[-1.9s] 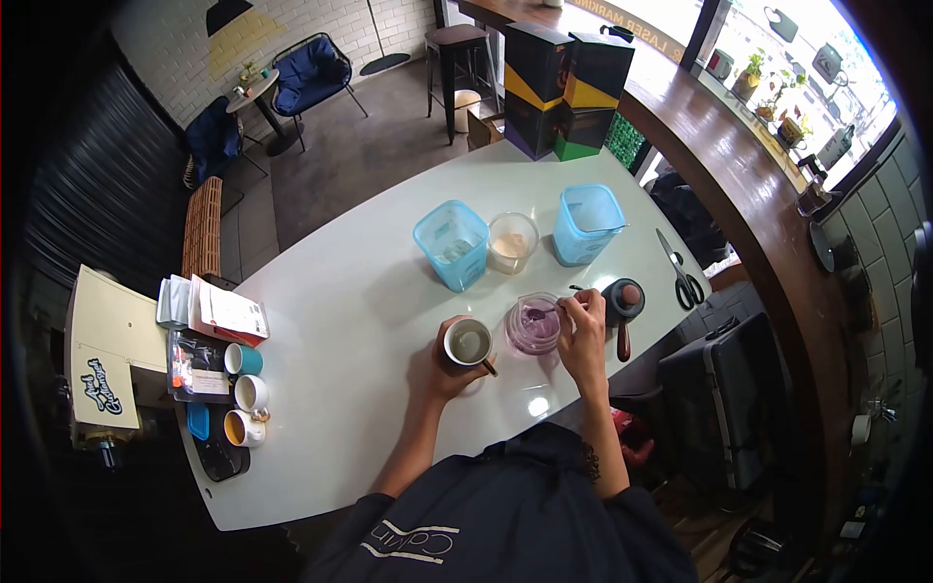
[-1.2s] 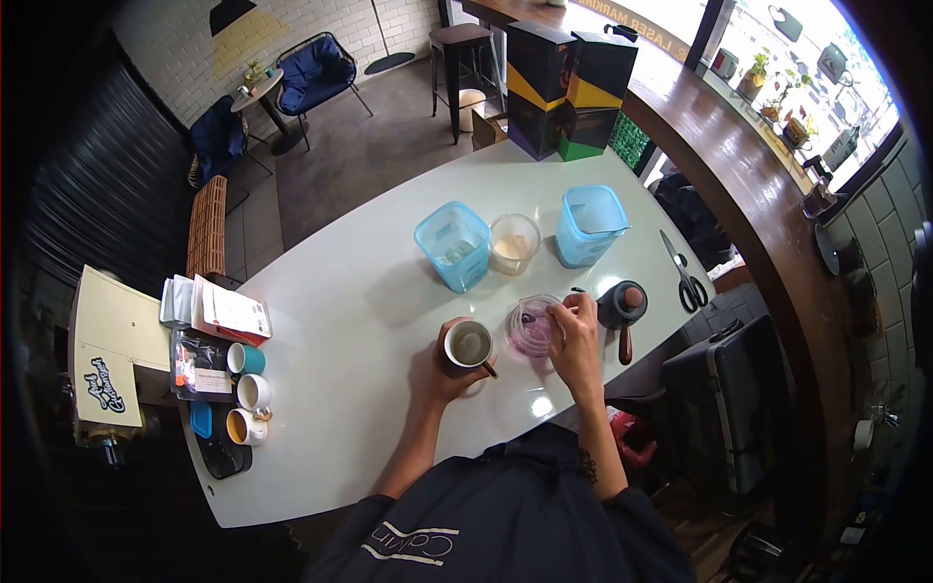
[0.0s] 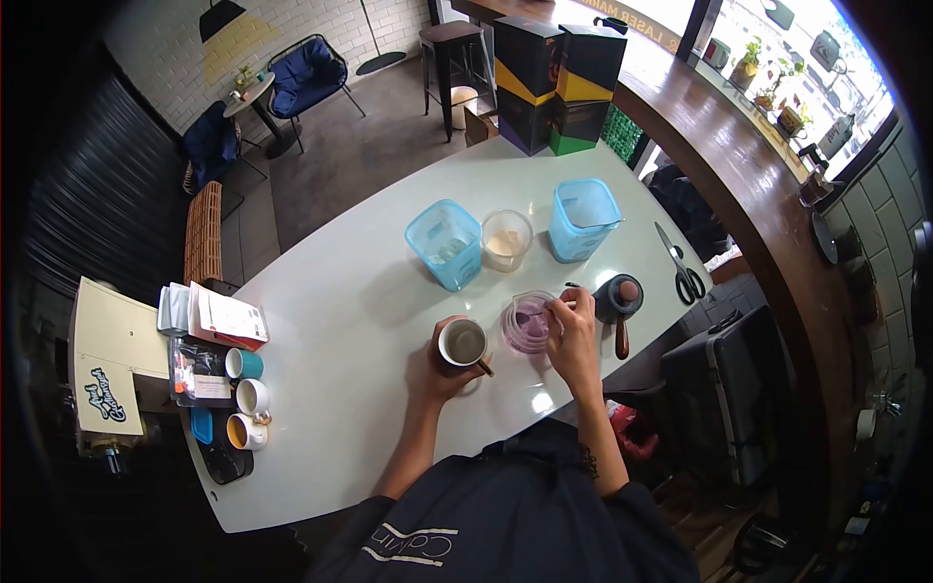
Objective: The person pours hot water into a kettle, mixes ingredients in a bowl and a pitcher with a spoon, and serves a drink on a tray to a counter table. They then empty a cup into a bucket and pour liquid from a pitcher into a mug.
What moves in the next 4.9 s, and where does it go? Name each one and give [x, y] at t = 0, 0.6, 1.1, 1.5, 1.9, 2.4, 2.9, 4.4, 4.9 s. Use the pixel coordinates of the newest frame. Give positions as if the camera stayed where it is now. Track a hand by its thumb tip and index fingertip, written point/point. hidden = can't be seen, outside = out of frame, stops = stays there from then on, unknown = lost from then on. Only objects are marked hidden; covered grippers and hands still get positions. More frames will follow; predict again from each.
brown mug with white interior: [462, 344] [463, 344] [462, 344] [462, 343] [462, 343] [461, 343] [461, 344] [463, 343] [478, 362]
small metal spoon: [536, 313] [548, 318] [545, 326] [544, 314] [536, 318] [547, 317] [544, 330] stops
left hand: [494, 365]/[462, 322] [494, 365]/[463, 321] [494, 364]/[463, 322] [495, 366]/[463, 322] [494, 367]/[463, 322] [493, 367]/[464, 324] [494, 367]/[463, 327] [495, 366]/[464, 325] [508, 384]/[489, 338]
right hand: [552, 312]/[550, 305] [558, 322]/[559, 316] [553, 321]/[562, 312] [553, 320]/[555, 306] [545, 325]/[544, 315] [554, 319]/[555, 311] [553, 325]/[555, 318] [554, 341]/[566, 316] [607, 448]/[612, 437]

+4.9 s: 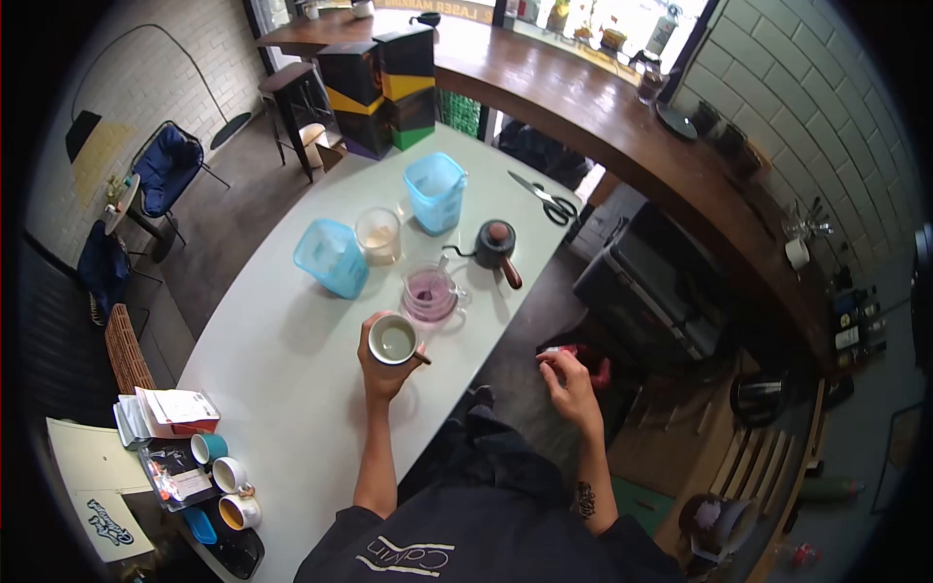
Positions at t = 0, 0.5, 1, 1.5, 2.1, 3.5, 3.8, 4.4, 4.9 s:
brown mug with white interior: [392, 340] [652, 408] [743, 473] [734, 485] [754, 474] [752, 454] stops
translucent plastic pitcher of tea: [727, 526] [727, 526] [727, 526] [730, 524] [734, 516] [751, 488] stops
left hand: [427, 348]/[392, 316] [658, 409]/[680, 379] [732, 499]/[748, 472] [724, 499]/[738, 486] [744, 478]/[759, 476] [743, 463]/[759, 456] stops
right hand: [543, 366]/[541, 355] [659, 452]/[660, 445] [732, 554]/[733, 553] [725, 553]/[714, 551] [732, 546]/[718, 548] [755, 512]/[741, 518] [752, 510]/[740, 513] stops

